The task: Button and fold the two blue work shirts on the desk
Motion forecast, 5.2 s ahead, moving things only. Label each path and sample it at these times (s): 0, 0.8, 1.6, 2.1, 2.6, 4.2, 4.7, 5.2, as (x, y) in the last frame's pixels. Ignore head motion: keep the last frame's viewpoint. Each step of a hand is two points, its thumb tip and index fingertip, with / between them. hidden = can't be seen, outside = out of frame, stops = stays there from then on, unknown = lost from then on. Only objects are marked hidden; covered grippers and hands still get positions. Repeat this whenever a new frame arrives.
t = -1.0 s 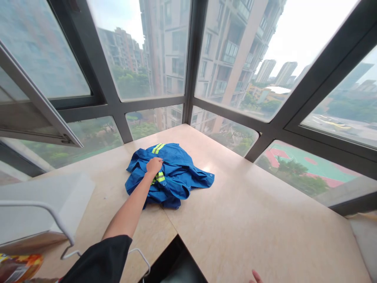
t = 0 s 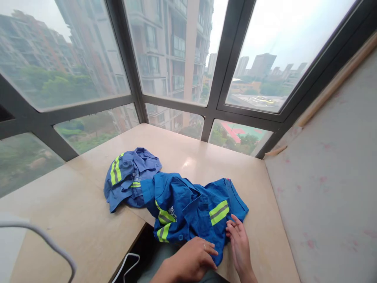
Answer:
bright blue short-sleeved work shirt with reflective stripes: (191, 211) (203, 220) (198, 203) (210, 186) (212, 170) (217, 205) (213, 208) (208, 209)
left hand: (212, 271)/(217, 272) (172, 203)/(174, 195) unknown
right hand: (229, 223)/(231, 215) (232, 226)/(227, 227) (254, 197)/(251, 198) outside (285, 132)/(283, 130) (271, 231)/(274, 239) (295, 234)/(293, 232) (266, 236)/(268, 227)

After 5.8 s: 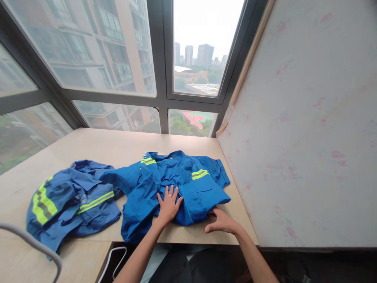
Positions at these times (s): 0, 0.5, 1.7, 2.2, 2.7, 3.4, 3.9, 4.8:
bright blue short-sleeved work shirt with reflective stripes: (174, 189) (176, 175) (173, 182) (172, 183) (170, 175) (170, 168) (172, 170) (164, 202)
left hand: (181, 198)/(177, 188) (154, 183)/(155, 179) (124, 191)/(106, 188) (132, 212)/(108, 214) (127, 189)/(128, 191) (122, 191)/(114, 190) (141, 185)/(139, 186) (111, 260)/(100, 276)
right hand: (207, 230)/(203, 210) (202, 196)/(206, 198) (208, 193)/(206, 182) (190, 220)/(191, 202) (190, 192)/(185, 187) (215, 173)/(217, 171) (178, 192)/(172, 182) (200, 230)/(196, 225)

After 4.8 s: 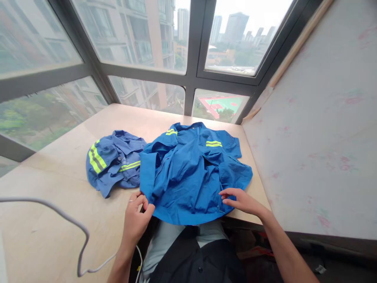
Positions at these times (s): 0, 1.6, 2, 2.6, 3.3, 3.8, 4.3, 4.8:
bright blue short-sleeved work shirt with reflective stripes: (191, 171) (198, 171) (193, 168) (194, 168) (192, 167) (192, 168) (191, 170) (192, 162)
left hand: (152, 204)/(145, 212) (162, 144)/(158, 146) unknown
right hand: (223, 200)/(218, 196) (207, 177)/(203, 173) (198, 172)/(196, 174) (202, 196)/(193, 180) (205, 176)/(203, 181) (208, 192)/(206, 193) (228, 165)/(228, 158) (225, 159)/(226, 154)

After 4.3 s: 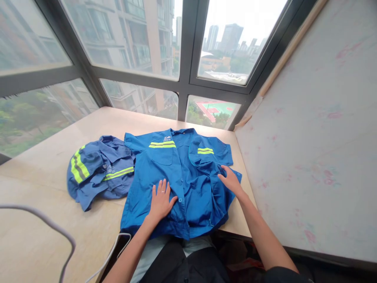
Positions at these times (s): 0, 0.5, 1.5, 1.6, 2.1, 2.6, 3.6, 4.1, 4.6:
bright blue short-sleeved work shirt with reflective stripes: (181, 179) (183, 170) (185, 168) (184, 169) (183, 169) (183, 172) (181, 177) stops
left hand: (175, 196)/(170, 183) (178, 179)/(173, 169) (186, 204)/(185, 187) (186, 209)/(186, 189) (174, 206)/(176, 208) (158, 193)/(157, 184) (118, 205)/(123, 202) (132, 194)/(121, 192) (181, 173)/(178, 164)
right hand: (219, 174)/(219, 166) (217, 167)/(218, 162) (206, 189)/(204, 181) (206, 198)/(204, 189) (206, 197)/(205, 190) (203, 189)/(203, 183) (182, 160)/(183, 154) (184, 161)/(184, 154) (187, 156)/(186, 151)

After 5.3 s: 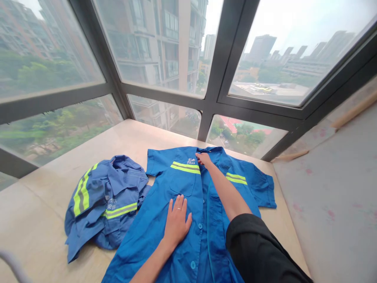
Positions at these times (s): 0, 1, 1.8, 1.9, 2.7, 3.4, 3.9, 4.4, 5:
bright blue short-sleeved work shirt with reflective stripes: (197, 212) (197, 212) (202, 202) (201, 201) (203, 206) (201, 205) (202, 206) (199, 211) (200, 224)
left hand: (189, 213)/(188, 199) (188, 212)/(188, 199) (188, 212)/(188, 199) (188, 212)/(188, 199) (188, 212)/(188, 199) (187, 212)/(188, 199) (188, 212)/(188, 198) (189, 211)/(187, 198) (191, 221)/(192, 211)

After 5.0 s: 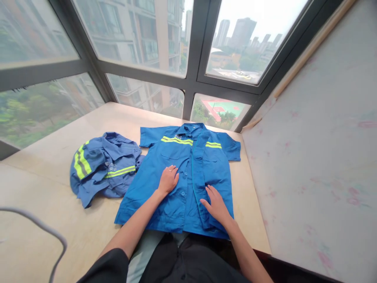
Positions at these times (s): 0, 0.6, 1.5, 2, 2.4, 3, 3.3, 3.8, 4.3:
left hand: (179, 174)/(179, 170) (187, 166)/(187, 164) (183, 166)/(183, 167) (188, 165)/(189, 167) (190, 196)/(187, 190) (187, 221)/(186, 222) (181, 232)/(183, 232) (173, 232)/(174, 225) (193, 204)/(192, 191)
right hand: (202, 199)/(204, 189) (210, 204)/(206, 198) (209, 204)/(204, 196) (209, 203)/(205, 197) (208, 203)/(204, 197) (204, 191)/(207, 195) (190, 211)/(189, 207) (185, 229)/(180, 215) (206, 196)/(205, 186)

